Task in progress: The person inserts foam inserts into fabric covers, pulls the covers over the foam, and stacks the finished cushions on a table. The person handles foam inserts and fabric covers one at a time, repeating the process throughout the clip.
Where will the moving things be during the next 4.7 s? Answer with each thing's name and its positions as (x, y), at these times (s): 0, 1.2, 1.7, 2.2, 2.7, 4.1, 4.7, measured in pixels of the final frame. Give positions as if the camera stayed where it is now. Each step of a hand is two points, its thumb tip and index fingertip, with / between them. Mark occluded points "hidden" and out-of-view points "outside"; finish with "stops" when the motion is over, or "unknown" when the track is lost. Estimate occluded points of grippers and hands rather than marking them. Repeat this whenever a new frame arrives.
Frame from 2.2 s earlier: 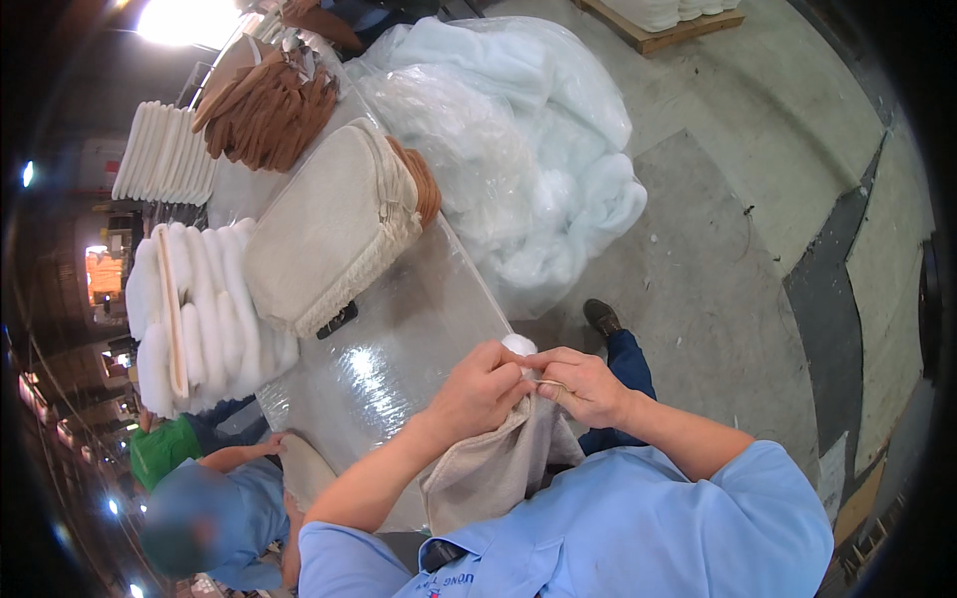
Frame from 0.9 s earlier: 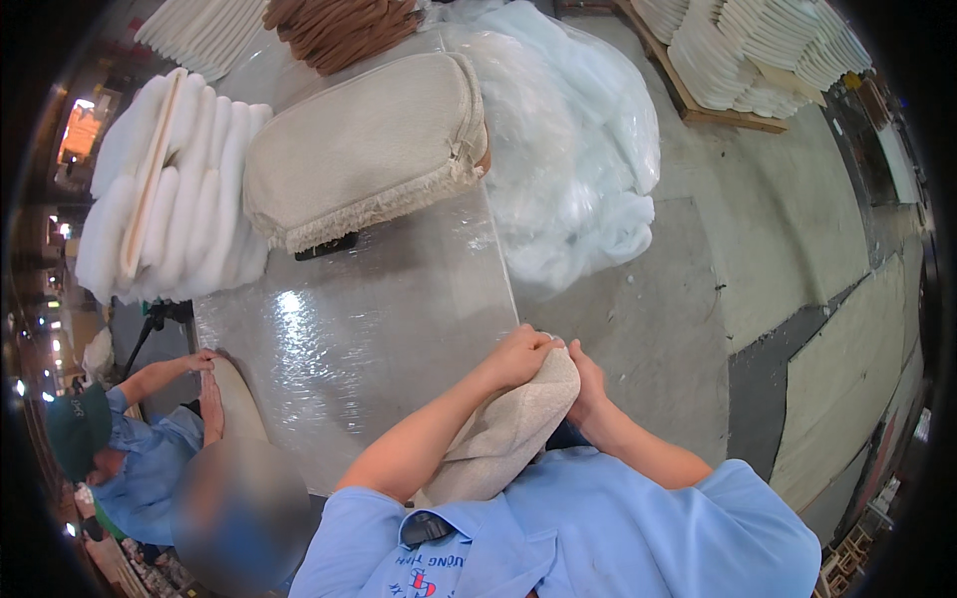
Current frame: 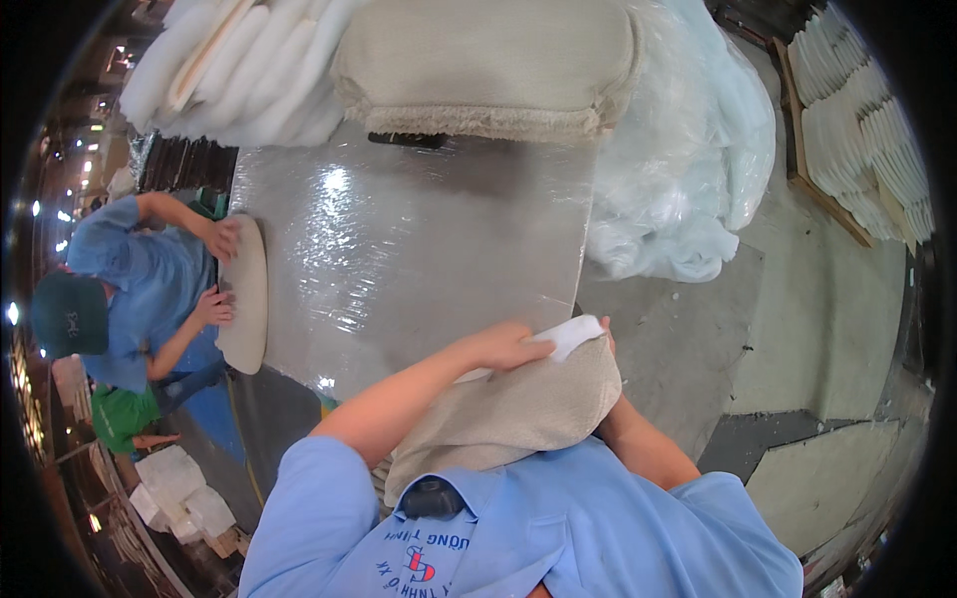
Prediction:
beige fabric-covered foam cushion: (508, 414) (507, 406) (502, 385) (473, 317) (532, 355) (523, 394) (549, 383)
left hand: (558, 342)/(531, 358) (453, 362)/(444, 366) (450, 459)/(448, 449) (431, 342)/(426, 321) (530, 336)/(508, 298) (537, 328)/(540, 326) (559, 304)/(558, 315)
right hand: (605, 314)/(565, 316) (610, 325)/(579, 342) (509, 297)/(519, 290) (462, 306)/(460, 311) (528, 351)/(513, 334) (588, 331)/(572, 310) (628, 304)/(585, 296)

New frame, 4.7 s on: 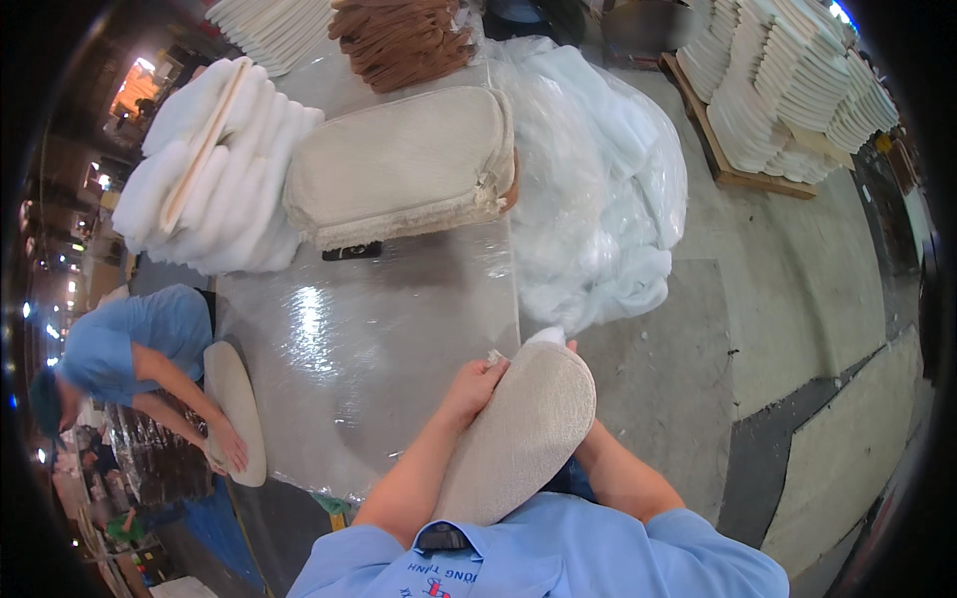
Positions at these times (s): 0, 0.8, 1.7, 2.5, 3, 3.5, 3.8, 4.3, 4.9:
beige fabric-covered foam cushion: (519, 437) (540, 444) (541, 457) (545, 454) (532, 462) (546, 429) (531, 445) (503, 451) (463, 443)
left hand: (507, 364)/(511, 375) (531, 341)/(525, 359) (564, 361)/(554, 372) (566, 362)/(553, 369) (546, 367)/(540, 363) (563, 365)/(572, 366) (558, 364)/(564, 370) (436, 467)/(439, 441) (354, 447)/(373, 432)
right hand: (572, 345)/(530, 351) (555, 397)/(531, 409) (580, 370)/(582, 375) (565, 372)/(568, 383) (542, 387)/(533, 394) (623, 347)/(596, 330) (580, 344)/(558, 344) (561, 371)/(559, 357) (569, 381)/(562, 360)

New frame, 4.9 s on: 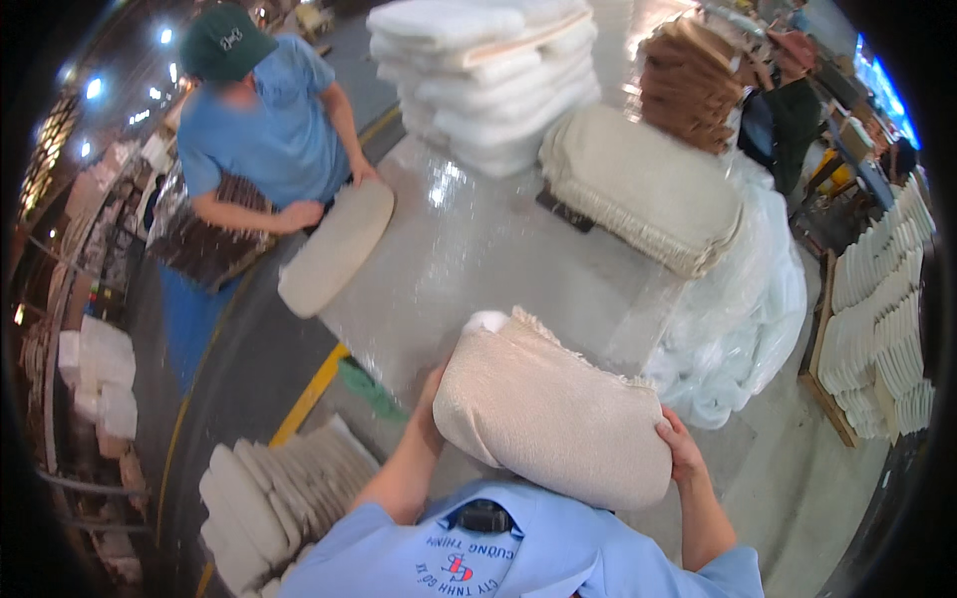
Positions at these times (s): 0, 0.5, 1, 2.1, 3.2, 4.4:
beige fabric-covered foam cushion: (550, 416) (520, 327) (566, 404) (545, 438) (564, 434) (569, 435)
left hand: (457, 356)/(482, 355) (549, 312)/(557, 330) (583, 351)/(584, 367) (593, 397)/(579, 401) (626, 447)/(628, 424) (635, 452)/(629, 432)
right hand: (657, 421)/(652, 405) (546, 450)/(550, 419) (671, 435)/(677, 429) (616, 442)/(601, 430) (623, 436)/(611, 424) (623, 431)/(609, 421)

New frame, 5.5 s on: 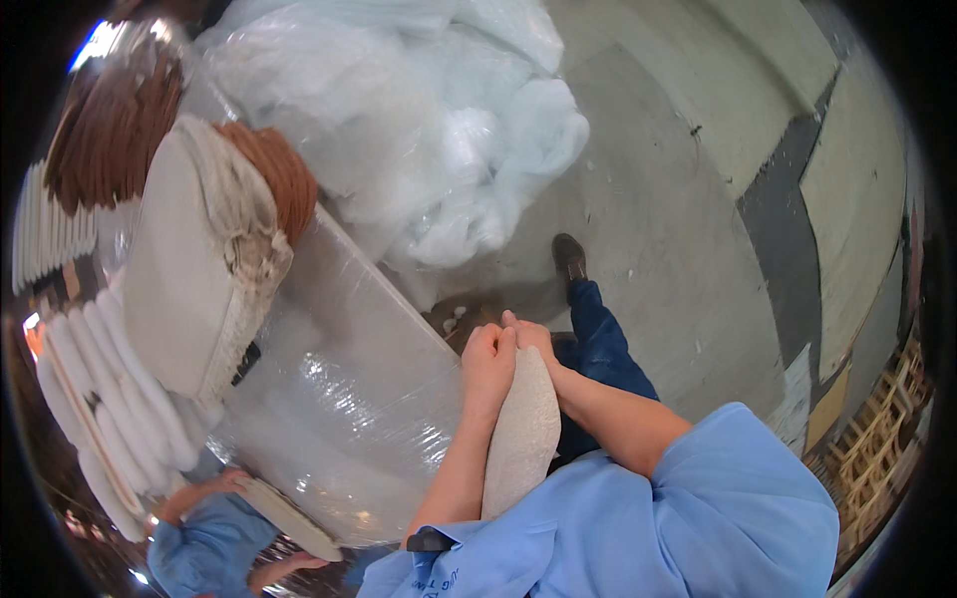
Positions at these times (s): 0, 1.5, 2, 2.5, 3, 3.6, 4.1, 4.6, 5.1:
beige fabric-covered foam cushion: (520, 446) (560, 449) (503, 451) (509, 458) (532, 446) (521, 449) (516, 444) (502, 458) (466, 381)
left hand: (511, 327)/(503, 347) (549, 356)/(562, 352) (453, 477)/(473, 459) (476, 466)/(501, 447) (478, 447)/(468, 445) (449, 435)/(449, 435) (438, 440)/(440, 437) (518, 488)/(495, 477) (374, 438)/(382, 411)
right hand: (507, 307)/(501, 331) (517, 321)/(529, 334) (576, 309)/(552, 320) (531, 324)/(515, 362) (510, 374)/(525, 344) (462, 368)/(475, 348) (458, 385)/(463, 361) (456, 434)/(460, 414) (455, 389)/(441, 391)

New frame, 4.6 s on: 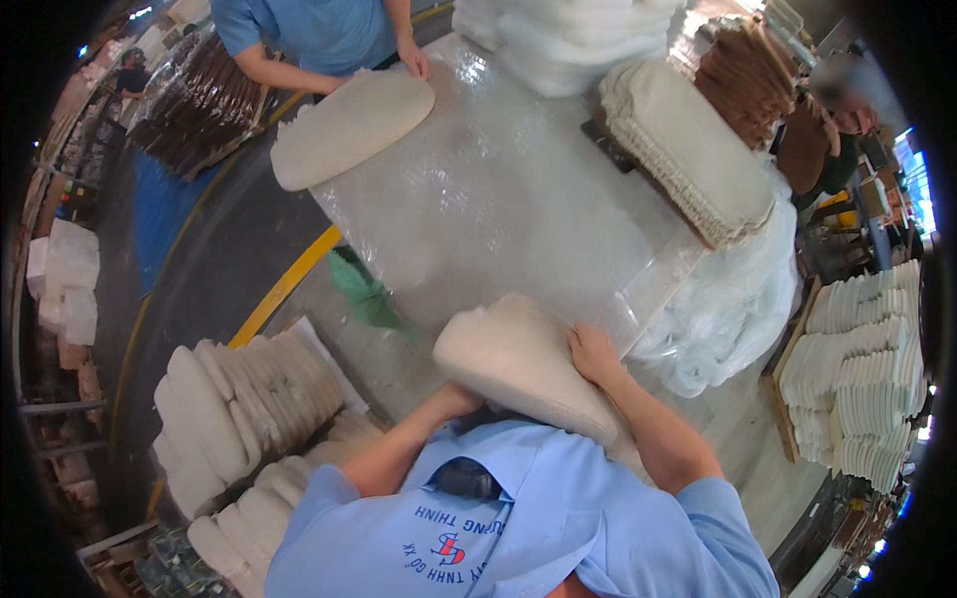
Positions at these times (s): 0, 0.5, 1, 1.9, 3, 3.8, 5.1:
beige fabric-covered foam cushion: (535, 374) (699, 352) (588, 376) (587, 386) (578, 399) (581, 400) (594, 394)
left hand: (494, 393)/(501, 369) (679, 297)/(668, 297) (601, 339)/(594, 336) (597, 338)/(590, 335) (615, 356)/(603, 343) (636, 361)/(616, 351) (599, 333)/(582, 334)
right hand: (566, 333)/(573, 334) (677, 344)/(666, 333) (585, 390)/(579, 383) unknown

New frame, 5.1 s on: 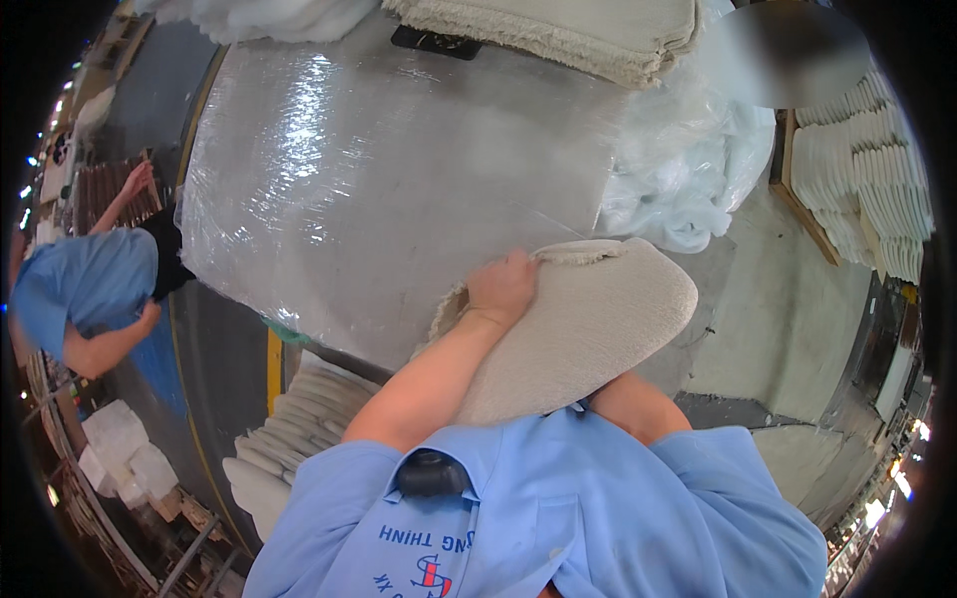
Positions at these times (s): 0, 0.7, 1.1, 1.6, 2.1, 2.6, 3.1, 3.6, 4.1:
beige fabric-covered foam cushion: (561, 329) (569, 317) (568, 310) (556, 315) (529, 356) (537, 357) (509, 344) (516, 338) (513, 346)
left hand: (535, 259)/(518, 266) (517, 273)/(505, 279) (515, 262)/(503, 266) (461, 380)/(433, 355) (464, 417)/(419, 391) (453, 383)/(432, 384) (431, 366)/(388, 348) (450, 314)/(437, 316) (436, 316)/(432, 314)

